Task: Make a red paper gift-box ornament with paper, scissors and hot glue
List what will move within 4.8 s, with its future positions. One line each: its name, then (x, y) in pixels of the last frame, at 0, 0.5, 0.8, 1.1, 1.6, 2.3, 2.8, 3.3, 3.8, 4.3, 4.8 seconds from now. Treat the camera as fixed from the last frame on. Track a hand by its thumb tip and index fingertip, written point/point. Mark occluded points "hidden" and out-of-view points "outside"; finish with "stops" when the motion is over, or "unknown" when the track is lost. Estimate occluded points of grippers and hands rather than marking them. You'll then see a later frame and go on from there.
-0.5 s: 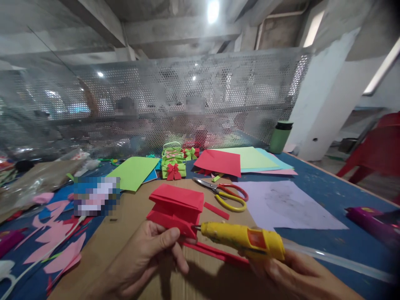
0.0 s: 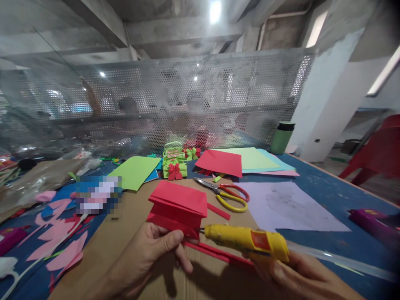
folded red paper box: (177, 208) (178, 208) (178, 209) (177, 208) (177, 207) (177, 208) (175, 207) (173, 204) (164, 200) (161, 199) (161, 198)
long red paper strip: (222, 254) (222, 254) (222, 254) (222, 254) (222, 254) (222, 254) (222, 254) (222, 254) (187, 251) (184, 262) (213, 234)
yellow hot glue gun: hidden (253, 241) (248, 243) (252, 241) (254, 241) (251, 244) (282, 229) (286, 215) (290, 223) stops
left hand: (186, 231)/(191, 260) (187, 232)/(197, 238) (187, 234)/(198, 234) (187, 233)/(197, 231) (185, 232)/(194, 246) (186, 233)/(195, 247) (183, 232)/(190, 254) (181, 229)/(186, 252) (177, 225)/(187, 232) (173, 217)/(182, 225) (173, 218)/(182, 225)

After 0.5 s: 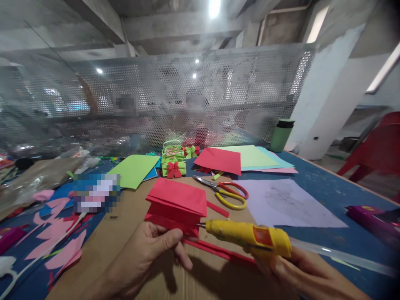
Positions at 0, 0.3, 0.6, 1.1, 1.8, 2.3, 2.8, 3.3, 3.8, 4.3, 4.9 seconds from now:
folded red paper box: (176, 206) (177, 206) (175, 206) (175, 205) (175, 206) (173, 205) (171, 202) (163, 198) (159, 197) (159, 196) (170, 202)
long red paper strip: (223, 252) (223, 252) (223, 252) (223, 252) (223, 252) (223, 252) (223, 252) (185, 249) (182, 260) (211, 232) hidden
yellow hot glue gun: (252, 238) (246, 240) (251, 238) (253, 238) (250, 241) (281, 226) (284, 212) (288, 220) stops
left hand: (186, 230)/(195, 236) (186, 231)/(197, 232) (186, 230)/(196, 228) (183, 230)/(193, 243) (184, 231)/(194, 244) (182, 230)/(189, 251) (179, 227)/(185, 250) (175, 222)/(186, 229) (171, 215)/(180, 223) (171, 216)/(180, 222) (181, 224)/(190, 237)
right hand: (266, 252)/(240, 242) (262, 256)/(235, 244) (266, 256)/(237, 242) (268, 257)/(236, 246) (263, 258)/(237, 239) (287, 249)/(265, 243) (294, 218)/(286, 205) (200, 240)/(204, 243) (201, 253)/(201, 252) (237, 230)/(226, 232) (214, 222)/(222, 234)

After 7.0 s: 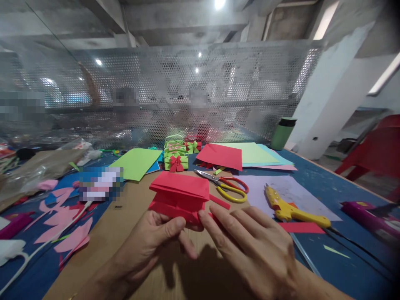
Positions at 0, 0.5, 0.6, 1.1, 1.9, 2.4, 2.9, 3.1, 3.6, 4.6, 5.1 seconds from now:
long red paper strip: (291, 227) (289, 227) (289, 226) (290, 226) (287, 231) (288, 234) (236, 228) (232, 228) (229, 226) (229, 225) (281, 233)
left hand: (190, 217)/(195, 249) (189, 217)/(195, 249) (190, 217)/(196, 249) (191, 216)/(195, 248) (191, 217)/(199, 232) (190, 216)/(196, 237) (192, 220)/(200, 220) (192, 221)/(199, 222) (193, 222)/(200, 218) stops
right hand: (220, 243)/(201, 216) (220, 246)/(200, 218) (219, 244)/(200, 218) (223, 239)/(202, 215) (220, 232)/(201, 218) (221, 234)/(201, 216) (212, 218)/(214, 224) (209, 223)/(212, 229) (205, 218)/(208, 229) (207, 220)/(208, 229) (205, 219)/(203, 225)

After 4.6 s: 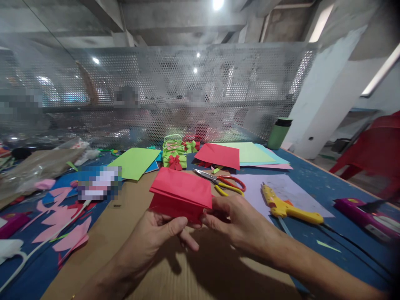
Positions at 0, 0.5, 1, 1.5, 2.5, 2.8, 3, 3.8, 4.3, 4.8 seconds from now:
folded red paper box: (181, 194) (181, 194) (180, 194) (182, 195) (181, 196) (181, 197) (181, 197) (180, 195) (178, 199) (193, 200)
long red paper strip: (226, 222) (276, 228) (270, 227) hidden hidden hidden hidden hidden (274, 232) (242, 219)
left hand: (192, 218)/(200, 213) (192, 219)/(200, 215) (193, 219)/(199, 213) (193, 222)/(199, 216) (194, 221)/(199, 215) (193, 220)/(198, 215) (193, 219)/(196, 216) (189, 216)/(197, 221) (188, 210)/(186, 232) (164, 198)/(171, 194)
right hand: (205, 217)/(206, 226) (204, 216)/(202, 221) (200, 214)/(203, 224) (198, 216)/(196, 222) (199, 215)/(205, 225) (201, 216)/(205, 226) (202, 217)/(204, 227) (200, 207)/(206, 216) (203, 221)/(195, 217) (217, 189)/(222, 199)

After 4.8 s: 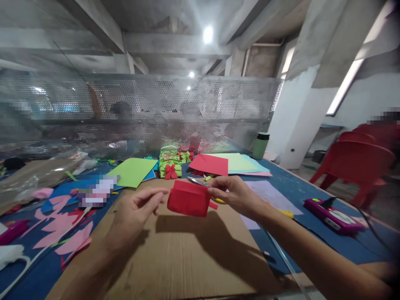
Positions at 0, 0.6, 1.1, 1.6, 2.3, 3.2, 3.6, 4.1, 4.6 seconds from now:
folded red paper box: (188, 199) (182, 241) (199, 228) (195, 243) (184, 248) (197, 221) (206, 227) (201, 216) (200, 226)
long red paper strip: (225, 210) (203, 202) (218, 167) (225, 188) (191, 280) (197, 283) (228, 194) (213, 187) (212, 195)
left hand: (166, 196)/(170, 194) (188, 215)/(184, 226) (196, 206)/(197, 214) (191, 211)/(186, 222) (188, 209)/(183, 226) (188, 203)/(184, 217) (199, 204)/(198, 192) (203, 196)/(200, 206) (201, 204)/(201, 211)
right hand: (207, 189)/(211, 197) (200, 190)/(199, 197) (199, 192)/(202, 200) (198, 203)/(195, 206) (195, 242)/(184, 226) (201, 254)/(189, 235) (208, 203)/(206, 217) (216, 182)/(215, 191) (216, 189)/(212, 198)

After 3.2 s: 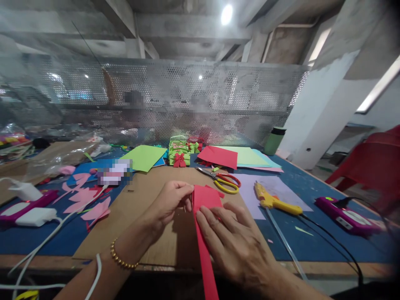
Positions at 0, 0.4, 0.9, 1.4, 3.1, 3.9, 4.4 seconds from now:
folded red paper box: (206, 203) (216, 209) (210, 201) (208, 209) (186, 225) stops
long red paper strip: (204, 254) (240, 181) (223, 175) (222, 182) (200, 198) stops
yellow hot glue gun: (273, 202) (273, 202) (273, 202) (273, 202) (266, 196) (228, 199) (218, 201)
left hand: (198, 187)/(194, 200) (210, 188)/(209, 178) (213, 183)/(209, 192) (211, 190)/(210, 197) (191, 201)/(194, 207) (186, 206)/(190, 206) (187, 205)/(190, 205)
right hand: (210, 231)/(199, 215) (219, 188)/(216, 200) (227, 170)/(225, 179) (226, 178)/(222, 185) (279, 202)/(272, 201) (230, 207)/(225, 210) (220, 208)/(217, 213)

